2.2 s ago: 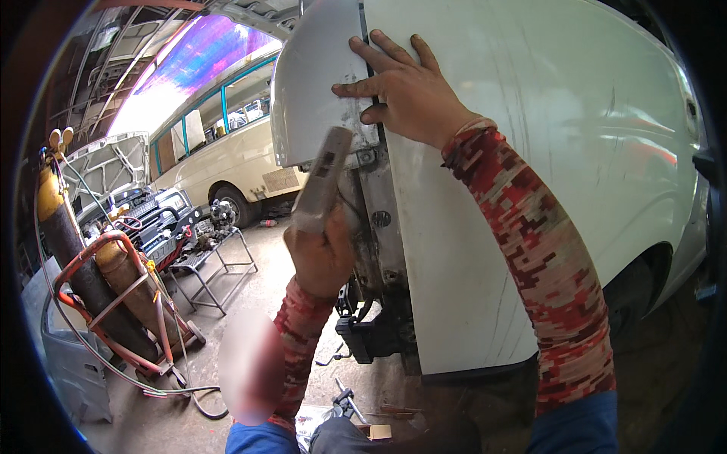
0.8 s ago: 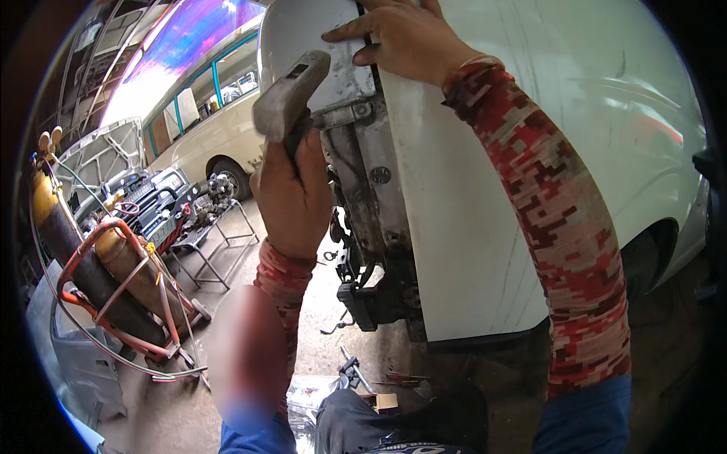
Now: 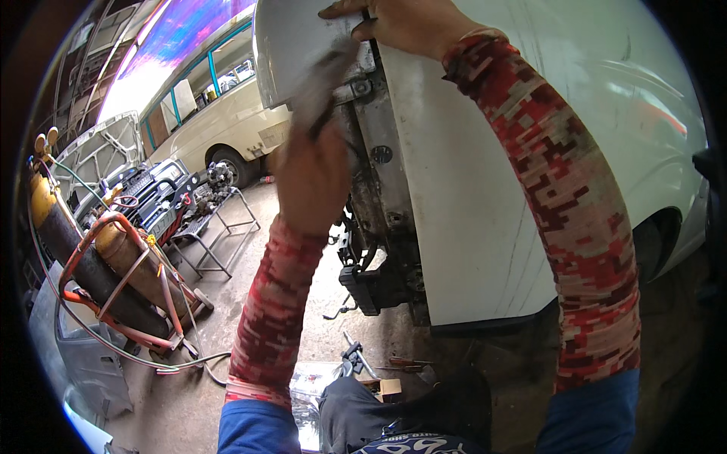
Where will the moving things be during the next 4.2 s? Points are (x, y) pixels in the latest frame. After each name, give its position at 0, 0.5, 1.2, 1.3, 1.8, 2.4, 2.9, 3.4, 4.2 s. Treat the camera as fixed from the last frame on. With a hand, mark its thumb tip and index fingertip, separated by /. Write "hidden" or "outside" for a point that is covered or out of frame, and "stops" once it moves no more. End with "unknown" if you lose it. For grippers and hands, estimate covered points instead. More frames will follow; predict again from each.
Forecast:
steel-headed body hammer: (323, 84) (362, 127) (381, 144) (363, 112) (344, 90) (302, 98) (335, 4) (234, 100) (433, 368)
left hand: (336, 118)/(322, 116) (333, 153)/(319, 150) (338, 149)/(319, 142) (337, 133)/(318, 130) (337, 119)/(334, 114) (305, 140)/(317, 151) (318, 35)/(307, 51) (240, 132)/(266, 143) (407, 388)/(415, 379)
right hand: (366, 36)/(336, 15) (353, 41)/outside (352, 56)/outside (351, 55)/outside (369, 37)/outside (380, 9)/outside (362, 60)/outside (401, 12)/outside outside

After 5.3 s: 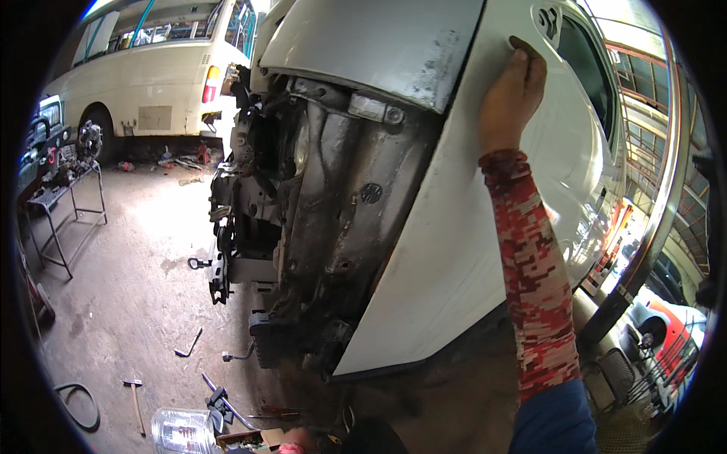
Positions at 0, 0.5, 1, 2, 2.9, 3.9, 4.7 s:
left hand: (318, 429)/(313, 429) (200, 194)/(249, 235) (250, 58)/(260, 83) (228, 88)/(226, 90) (339, 122)/(317, 199) outside unknown
right hand: (520, 55)/(513, 42) (515, 98)/(513, 70) (545, 62)/(531, 57) (263, 35)/(251, 38) (274, 28)/(245, 35) (257, 35)/(244, 43) (496, 136)/(512, 173)

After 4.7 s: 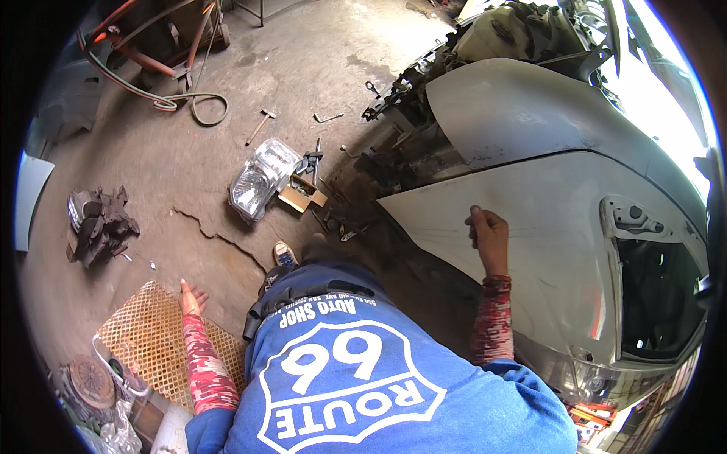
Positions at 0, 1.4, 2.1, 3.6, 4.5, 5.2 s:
left hand: (183, 280)/(197, 286) (245, 128)/(241, 147) (247, 147)/(245, 163) (362, 88)/(380, 106) (432, 35)/(424, 34) (432, 45)/(438, 55)
right hand: (479, 202)/(472, 219) (478, 194)/(479, 155) (466, 179)/(472, 161) (456, 181)/(457, 170) (473, 188)/(476, 162) (468, 196)/(464, 164)

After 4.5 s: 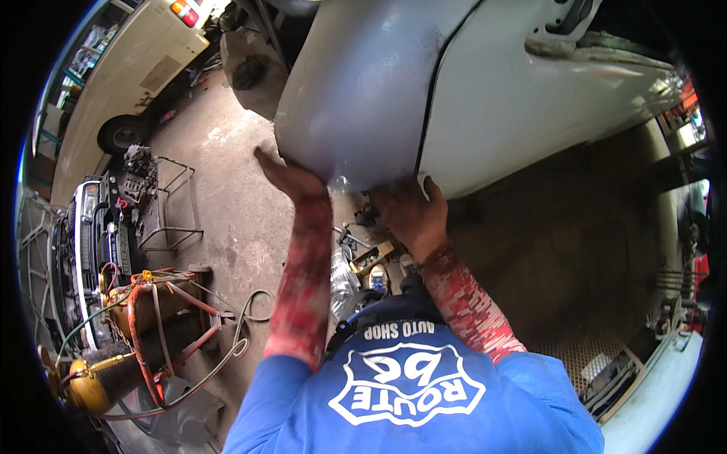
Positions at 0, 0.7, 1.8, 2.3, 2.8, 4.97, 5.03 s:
left hand: (240, 172)/(240, 162) (253, 166)/(268, 146) (315, 217)/(329, 229) (342, 329)/(344, 334) (382, 374)/(381, 379) (415, 271)/(413, 270) (413, 265)/(410, 263)
right hand: (428, 174)/(401, 158) (435, 182)/(400, 165) (414, 200)/(411, 181) (401, 204)/(396, 181) (402, 206)/(393, 185) (426, 153)/(407, 146) (419, 150)/(398, 143)

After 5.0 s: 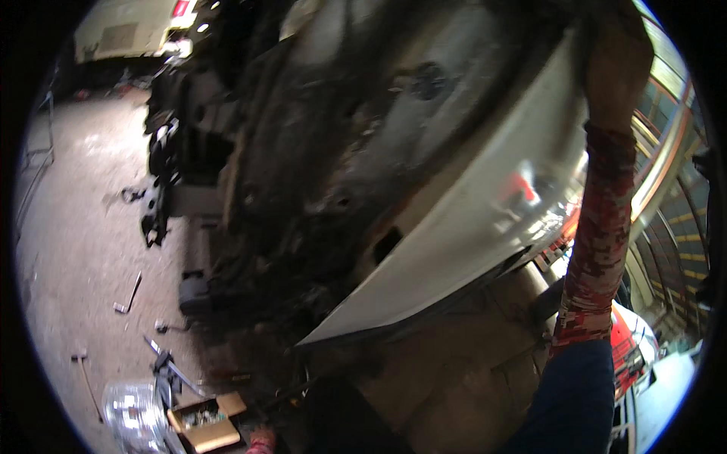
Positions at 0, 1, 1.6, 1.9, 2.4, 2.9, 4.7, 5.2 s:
flat chrome pry bar: (174, 367) (174, 367) (174, 367) (174, 367) (174, 367) (174, 367) (174, 367) (169, 342)
long thin screwdriver: hidden (274, 377) (352, 96) (507, 28) (577, 27) (596, 39) (269, 394) (269, 394)
left hand: (269, 418)/(264, 415) (263, 381)/(257, 378) (302, 175)/(302, 208) (466, 56)/(442, 57) (520, 20)/(494, 12) (533, 19)/(499, 13) (196, 353)/(189, 355) (190, 347)/(192, 355)

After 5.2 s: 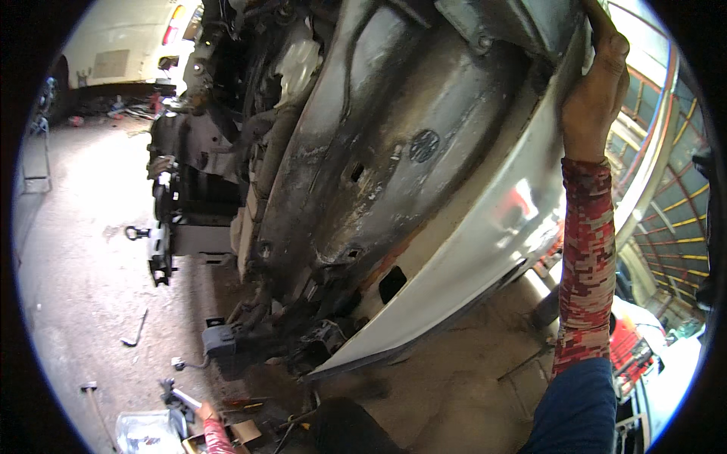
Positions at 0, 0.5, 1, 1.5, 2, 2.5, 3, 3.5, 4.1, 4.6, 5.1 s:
flat chrome pry bar: (189, 401) outside (302, 377) (392, 225) (422, 153) (400, 111) (404, 110) (474, 187) (460, 146) (478, 149) (498, 130)
left hand: (201, 398)/(203, 405) outside outside (338, 324)/(310, 315) (329, 243)/(304, 230) (315, 238)/(295, 226) (317, 232)/(297, 232) (370, 296)/(353, 296) (425, 227)/(397, 247) (449, 242)/(423, 270) (462, 206)/(427, 246)
right hand: (610, 36)/outside (509, 163)/(531, 103) (278, 415)/(268, 398) (430, 178)/(346, 202) (434, 294)/(453, 244) (314, 234)/(324, 188) (335, 243)/(338, 206) (463, 292)/(498, 219) (468, 306)/(482, 227) (445, 277)/(377, 243) (515, 133)/(428, 155)

